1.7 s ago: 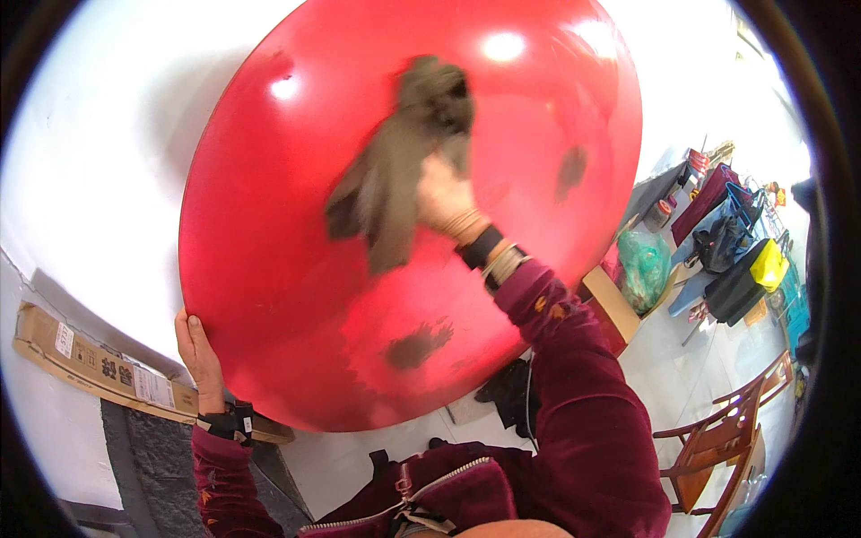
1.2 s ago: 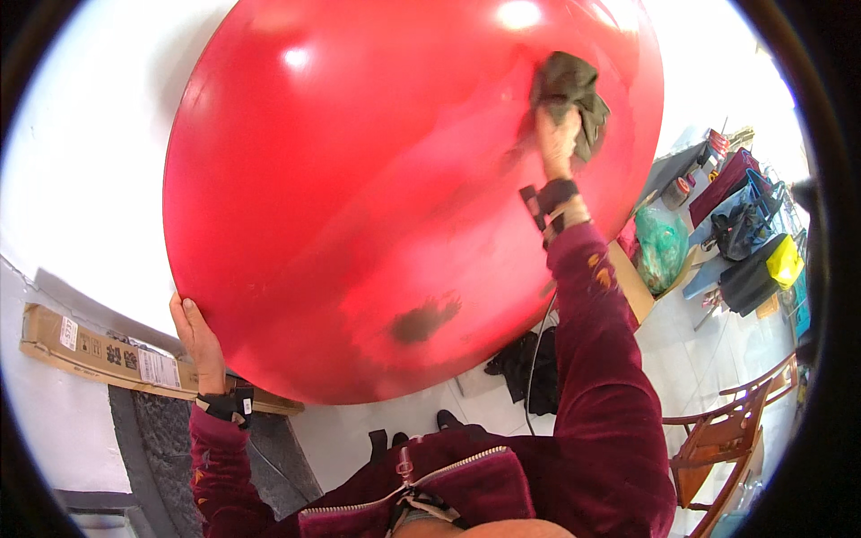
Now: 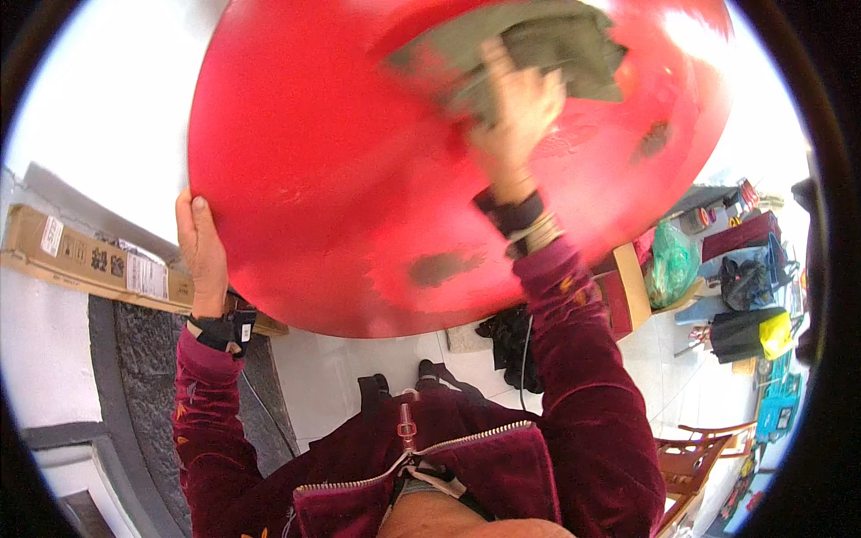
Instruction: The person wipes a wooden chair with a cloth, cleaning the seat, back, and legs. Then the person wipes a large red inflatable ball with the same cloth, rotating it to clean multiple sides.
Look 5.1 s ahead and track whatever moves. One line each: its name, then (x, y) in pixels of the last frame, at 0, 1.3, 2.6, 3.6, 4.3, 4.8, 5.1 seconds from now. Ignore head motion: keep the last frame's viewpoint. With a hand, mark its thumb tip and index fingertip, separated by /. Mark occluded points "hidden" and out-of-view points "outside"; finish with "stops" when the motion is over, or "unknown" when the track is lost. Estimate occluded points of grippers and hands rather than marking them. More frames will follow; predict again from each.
olive green cloth: (518, 54) (235, 109) (276, 225) (518, 231) (522, 244) (480, 253) (427, 170)
left hand: (197, 199)/(205, 182) (185, 197)/(213, 176) (217, 269)/(232, 259) (227, 242)/(228, 217) (204, 242)/(204, 223) stops
right hand: (480, 108)/(484, 56) (270, 157)/(231, 141) (280, 268)/(252, 255) (486, 224)/(502, 220) (490, 242)/(510, 241) (440, 251)/(460, 243) (386, 227)/(403, 203)

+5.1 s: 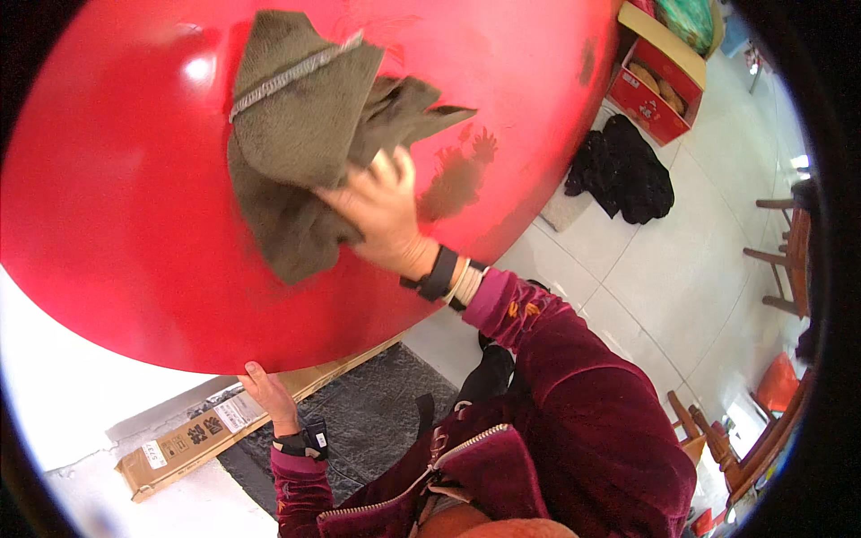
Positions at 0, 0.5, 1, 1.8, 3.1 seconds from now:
olive green cloth: (316, 134) outside (392, 205) outside hidden
right hand: (343, 219)/(323, 190) outside (373, 250)/(359, 220) outside unknown

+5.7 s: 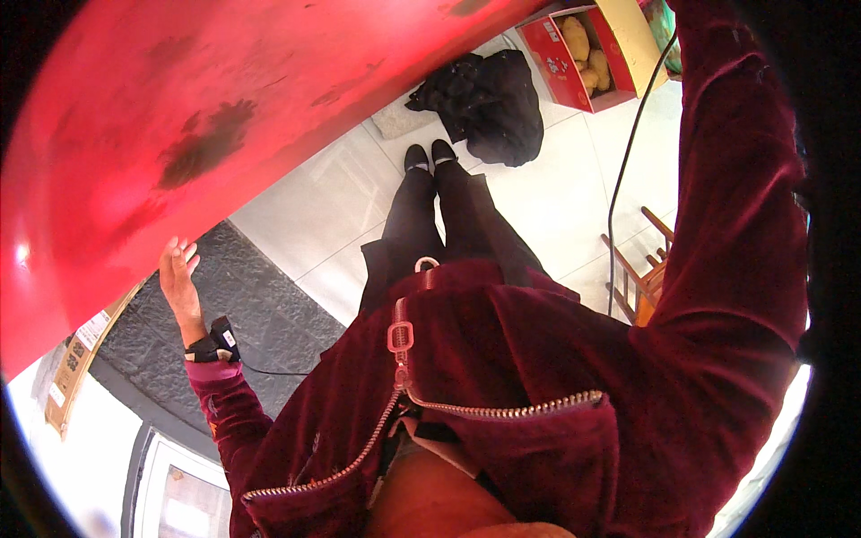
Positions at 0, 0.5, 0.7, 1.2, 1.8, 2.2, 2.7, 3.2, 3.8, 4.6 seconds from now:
left hand: (172, 253)/(174, 238) (181, 239)/(184, 226) (176, 232)/(179, 219) (150, 146)/(141, 125) unknown

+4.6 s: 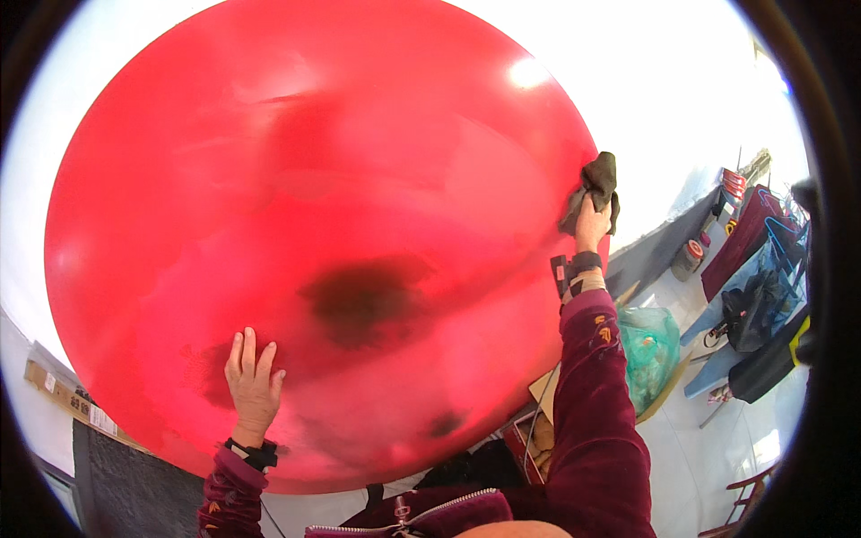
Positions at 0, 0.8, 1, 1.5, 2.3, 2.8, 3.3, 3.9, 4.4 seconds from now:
olive green cloth: (595, 188) (262, 286) (388, 227) (588, 228) (439, 121) (596, 199) (589, 307) (466, 255) (568, 301)
left hand: (276, 374)/(273, 346) (275, 373)/(272, 346) (273, 369)/(272, 345) (278, 370)/(271, 345) (273, 369)/(268, 346) (269, 370)/(257, 347) stops
right hand: (587, 188)/(602, 184) (281, 316)/(267, 308) (407, 251)/(398, 237) (574, 237)/(593, 229) (466, 136)/(465, 91) (593, 212)/(607, 196) (582, 306)/(593, 302) (468, 286)/(467, 259) (556, 305)/(575, 301)

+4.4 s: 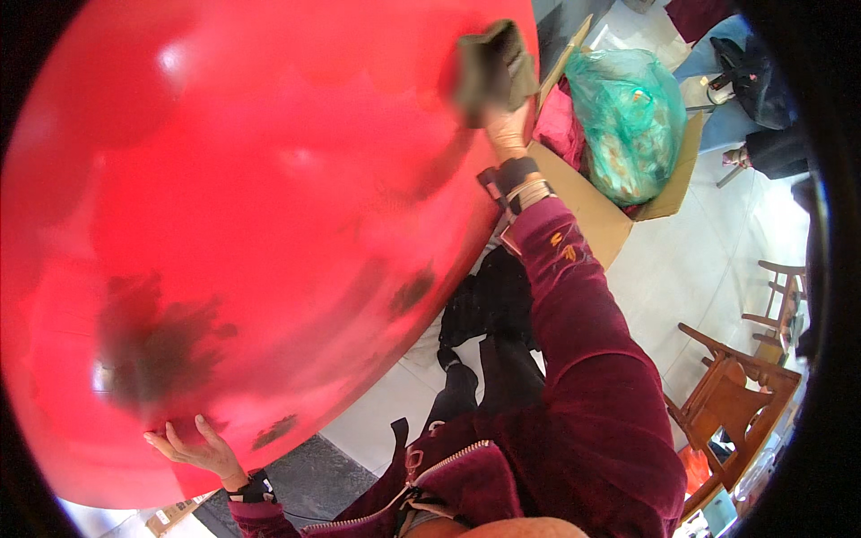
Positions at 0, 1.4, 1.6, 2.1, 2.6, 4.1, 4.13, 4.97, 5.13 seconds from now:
olive green cloth: (492, 70) (146, 285) (63, 74) (134, 457) (56, 203) hidden hidden (169, 465) (194, 455)
left hand: (192, 417)/(164, 422) (193, 437)/(169, 438) (199, 431)/(171, 432) (201, 426)/(175, 422) (195, 436)/(172, 435) (193, 436)/(171, 436) (193, 436)/(171, 435) (232, 434)/(214, 425) (269, 444)/(253, 435)
right hand: (476, 84)/(503, 66) (167, 253)/(110, 272) unknown

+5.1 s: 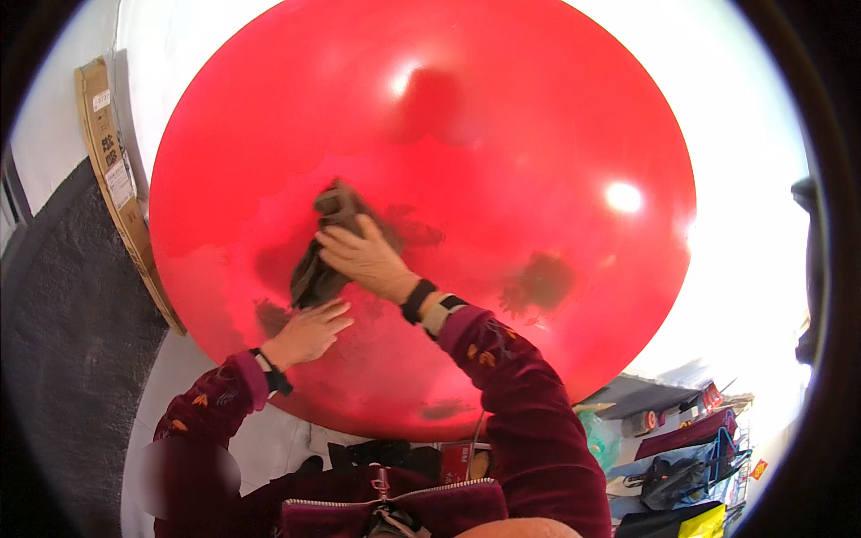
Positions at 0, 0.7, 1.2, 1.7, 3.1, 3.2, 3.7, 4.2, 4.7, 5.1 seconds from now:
olive green cloth: (334, 245) (506, 103) (344, 257) (255, 39) (262, 67) (266, 69) (587, 162) (583, 154) (254, 116) (271, 277)
left hand: (334, 338)/(347, 320) (292, 327)/(291, 306) (304, 254)/(327, 248) (296, 47)/(272, 26) (299, 60)/(272, 50) (303, 62)/(274, 54) (582, 218)/(612, 210) (564, 180)/(597, 181) (278, 117)/(261, 96) (294, 273)/(278, 260)
right hand: (339, 257)/(331, 246) (511, 126)/(519, 105) (339, 305)/(335, 259) (595, 315)/(614, 296) (553, 332)/(583, 305) (552, 332)/(583, 304) (547, 330)/(582, 303) (552, 331)/(582, 302) (557, 328)/(589, 303) (439, 340)/(460, 303)

